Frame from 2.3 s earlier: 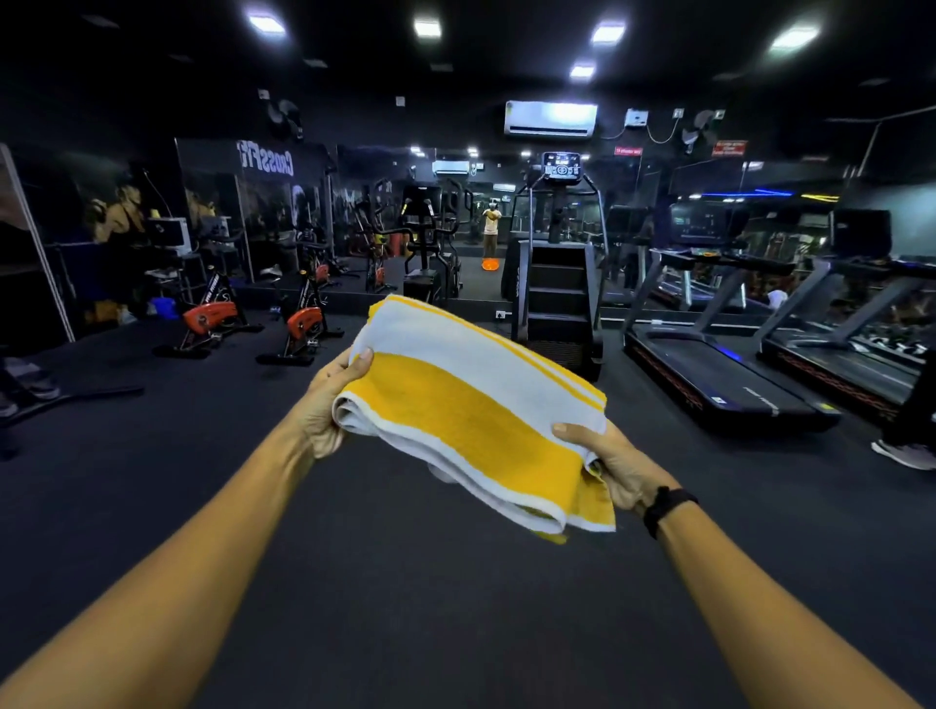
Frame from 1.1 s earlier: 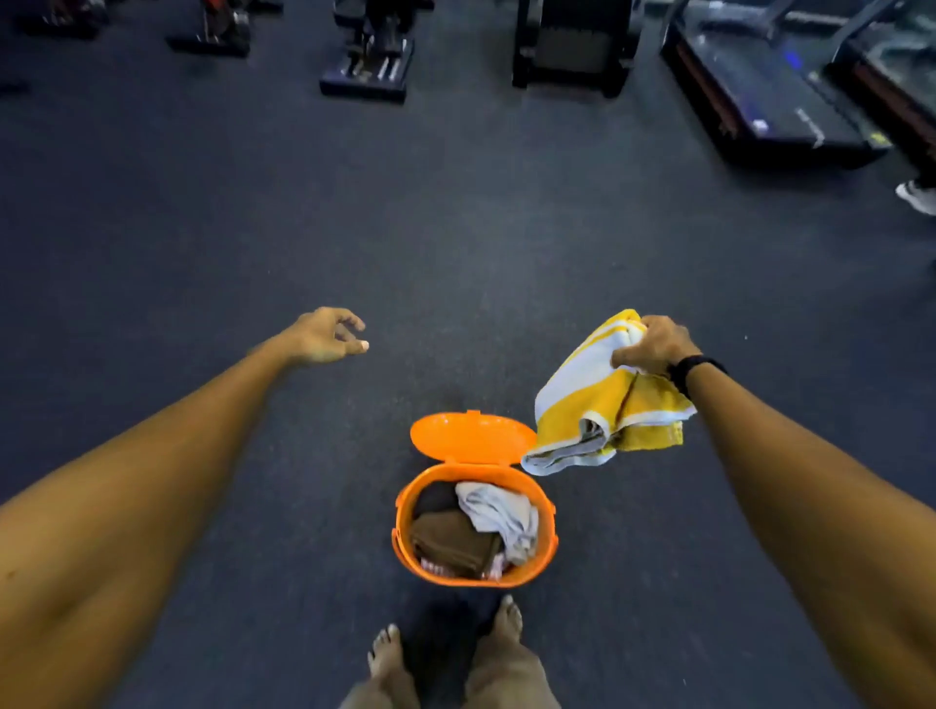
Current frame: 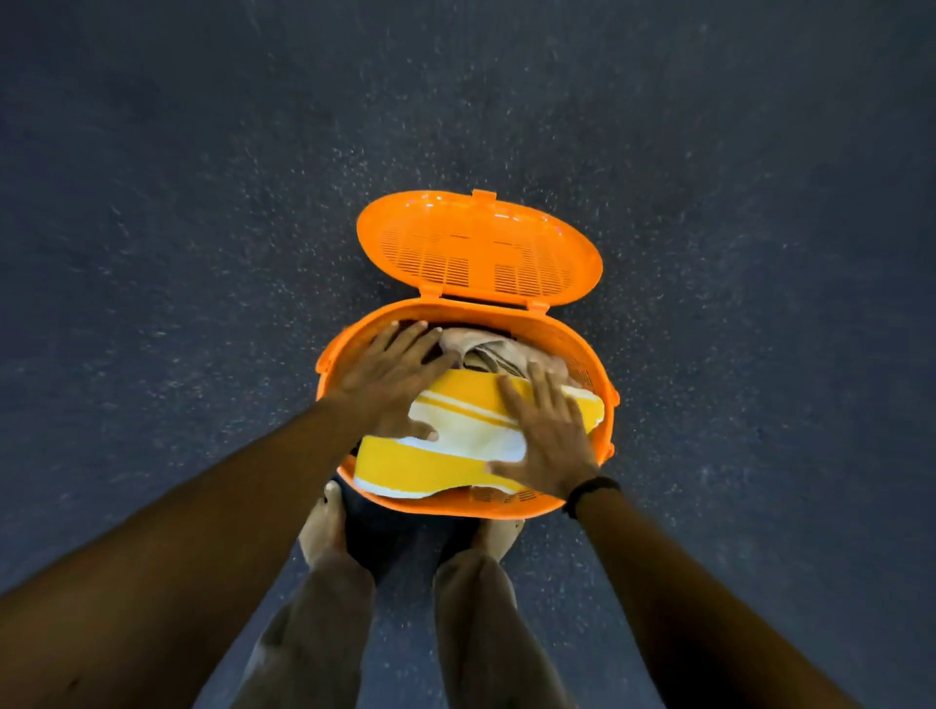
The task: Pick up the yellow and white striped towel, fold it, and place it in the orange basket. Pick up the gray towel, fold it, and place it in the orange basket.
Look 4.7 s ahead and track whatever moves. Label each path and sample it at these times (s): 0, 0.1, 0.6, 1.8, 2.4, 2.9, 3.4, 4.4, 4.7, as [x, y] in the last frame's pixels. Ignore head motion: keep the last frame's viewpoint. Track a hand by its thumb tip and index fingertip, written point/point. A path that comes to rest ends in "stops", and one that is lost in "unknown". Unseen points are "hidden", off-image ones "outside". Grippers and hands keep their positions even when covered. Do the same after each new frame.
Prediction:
yellow and white striped towel: [471, 431] [477, 428] [470, 412] hidden hidden hidden hidden hidden hidden
left hand: [447, 437]/[460, 352] [451, 471]/[472, 378] [426, 456]/[449, 360] unknown
right hand: [486, 472]/[506, 376] [479, 479]/[501, 382] [475, 457]/[503, 375] unknown

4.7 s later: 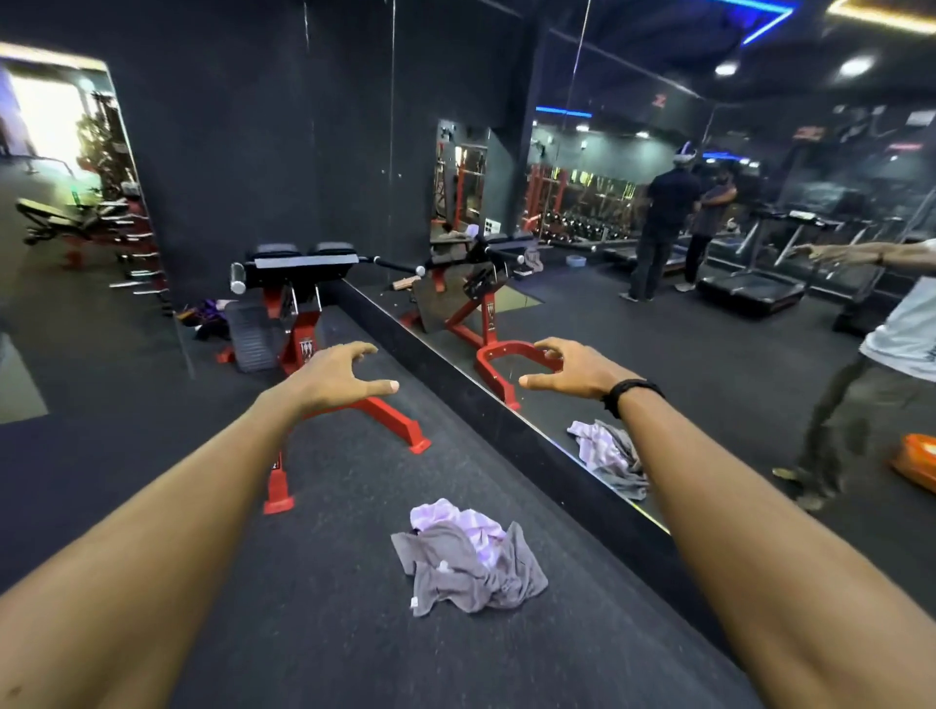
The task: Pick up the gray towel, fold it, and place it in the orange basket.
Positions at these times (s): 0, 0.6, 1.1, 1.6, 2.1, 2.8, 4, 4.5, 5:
gray towel: [465, 573] [465, 573] [465, 573] [463, 571] [456, 556] [438, 383] [134, 382] hidden hidden
left hand: [400, 389]/[376, 353] [413, 390]/[397, 380] [405, 481]/[394, 476] [396, 568]/[389, 563] [396, 533]/[389, 526] [370, 333]/[358, 324] unknown
right hand: [520, 383]/[528, 353] [471, 386]/[478, 375] [442, 504]/[444, 497] [422, 613]/[423, 600] [428, 552]/[424, 548] [414, 308]/[412, 318] outside unknown

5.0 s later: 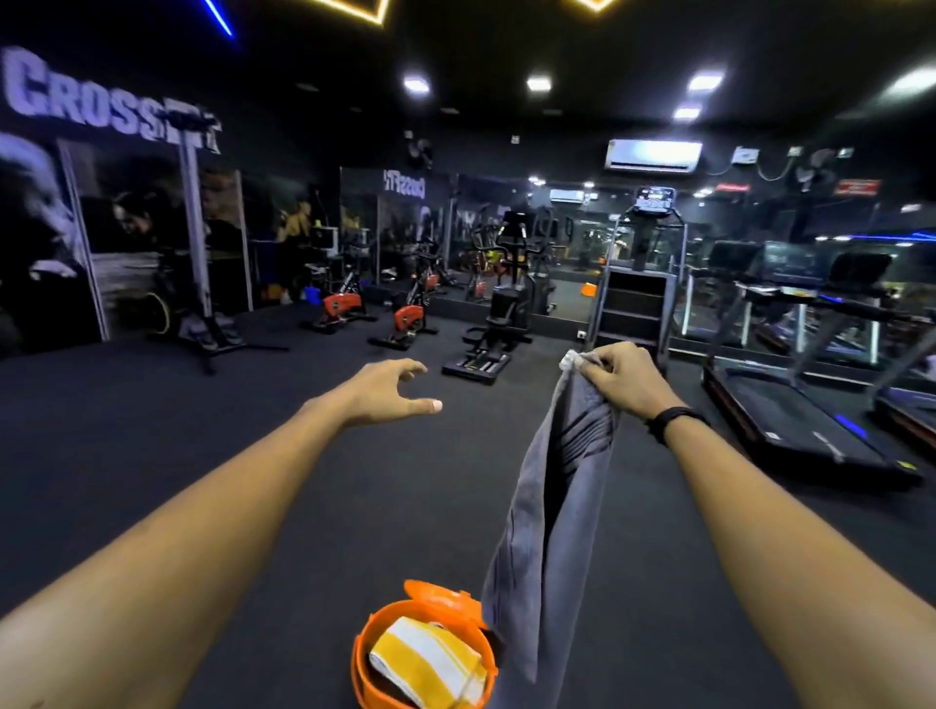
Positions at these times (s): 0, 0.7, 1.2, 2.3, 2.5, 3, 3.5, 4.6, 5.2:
gray towel: [553, 534] [426, 406] [400, 390] [410, 397] [412, 408] [419, 392] [420, 410] [415, 400] [412, 393]
left hand: [443, 404]/[426, 369] [421, 366]/[411, 362] [424, 302]/[425, 311] [401, 305]/[400, 309] [395, 316]/[395, 320] [410, 302]/[408, 303] [418, 322]/[414, 324] [401, 334]/[403, 347] [401, 329]/[401, 328]
right hand: [577, 360]/[600, 386] [444, 289]/[466, 309] [472, 322]/[469, 314] [437, 331]/[454, 335] [448, 336]/[461, 343] [470, 319]/[477, 318] [476, 334]/[482, 324] [463, 345]/[463, 354] [454, 343]/[456, 348]

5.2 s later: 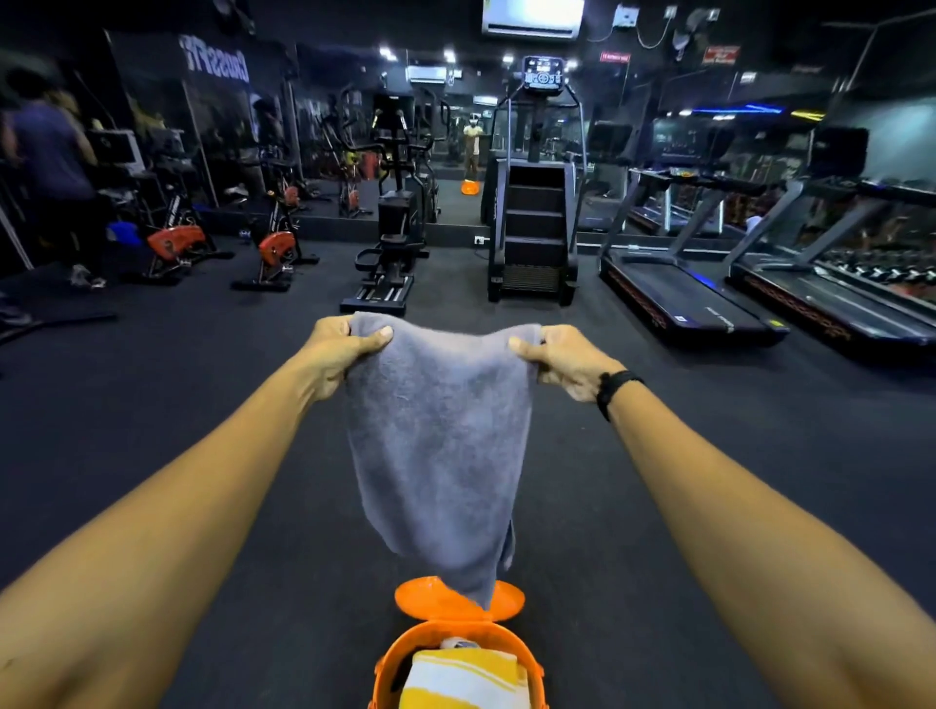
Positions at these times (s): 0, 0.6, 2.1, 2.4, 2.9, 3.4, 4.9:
gray towel: [442, 446] [465, 451] [464, 369] [449, 404] [450, 393] [467, 443] [464, 374]
left hand: [392, 334]/[392, 331] [410, 334]/[408, 328] [425, 358]/[409, 356] [405, 338]/[393, 343] [407, 359]/[381, 324] [412, 401]/[389, 404] [392, 356]/[396, 366]
right hand: [506, 346]/[501, 349] [532, 346]/[518, 328] [524, 379]/[513, 374] [528, 342]/[508, 355] [518, 373]/[534, 335] [522, 395]/[538, 393] [513, 361]/[512, 353]

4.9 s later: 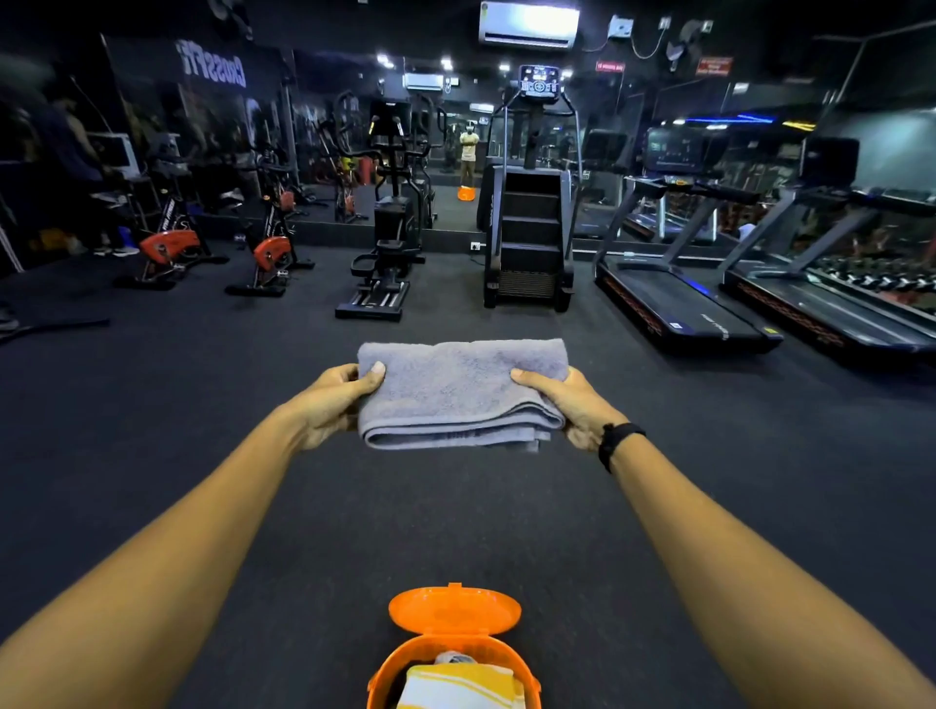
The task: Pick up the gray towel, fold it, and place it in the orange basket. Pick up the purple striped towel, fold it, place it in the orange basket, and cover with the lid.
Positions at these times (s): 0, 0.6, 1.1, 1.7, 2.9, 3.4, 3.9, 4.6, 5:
gray towel: [461, 392] [507, 479] [557, 568] [470, 708] outside [489, 626] hidden hidden hidden
left hand: [387, 369]/[391, 379] [389, 444]/[377, 430] [418, 536]/[411, 525] [454, 676]/[441, 667] outside [502, 561]/[487, 531] [561, 313]/[541, 295] [838, 346]/[834, 310] outside
right hand: [511, 374]/[509, 366] [520, 448]/[547, 434] [561, 555]/[573, 535] outside/[523, 689] outside/[482, 702] [530, 547]/[545, 523] [659, 330]/[689, 308] outside unknown

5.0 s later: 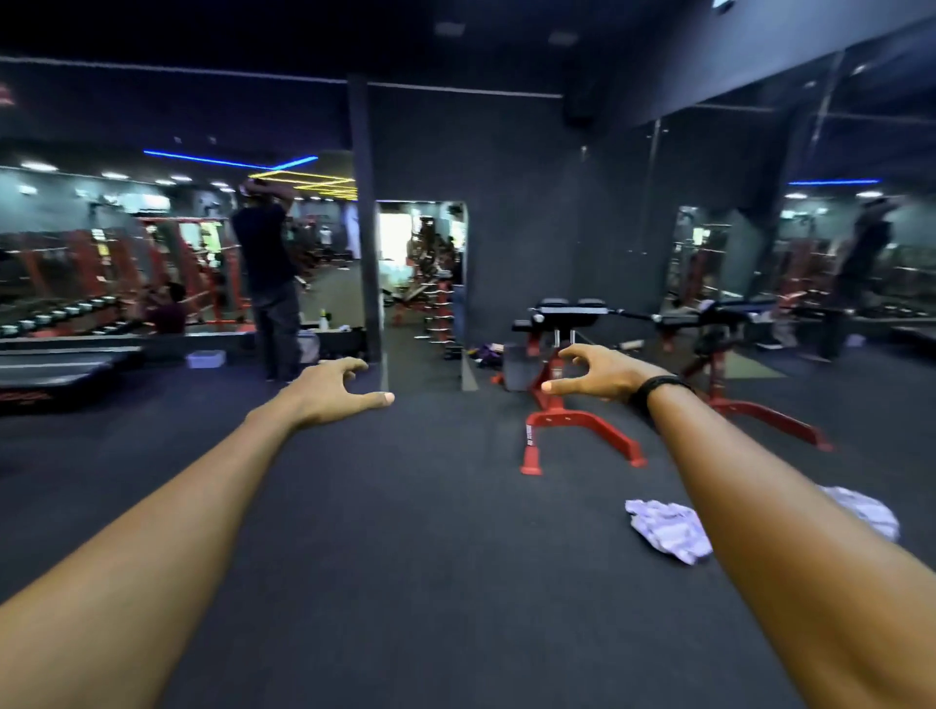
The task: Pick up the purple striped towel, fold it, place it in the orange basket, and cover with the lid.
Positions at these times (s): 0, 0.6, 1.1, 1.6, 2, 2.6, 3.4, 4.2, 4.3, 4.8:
purple striped towel: [670, 529] [670, 529] [670, 529] [670, 529] [670, 529] [670, 529] [666, 503] [686, 313] [678, 302] [633, 290]
left hand: [408, 396]/[380, 366] [643, 357]/[620, 339] [670, 334]/[657, 322] [670, 333]/[660, 328] [678, 365]/[668, 363] [661, 450]/[653, 450] [649, 474]/[642, 474] [643, 294]/[624, 292] [631, 280]/[612, 276] [579, 267]/[553, 259]
right hand: [551, 387]/[566, 354] [753, 360]/[764, 342] [754, 338]/[767, 327] [735, 335]/[747, 331] [737, 372]/[744, 372] [695, 470]/[700, 471] [678, 482]/[679, 485] [663, 283]/[667, 288] [651, 271]/[656, 276] [599, 249]/[612, 255]

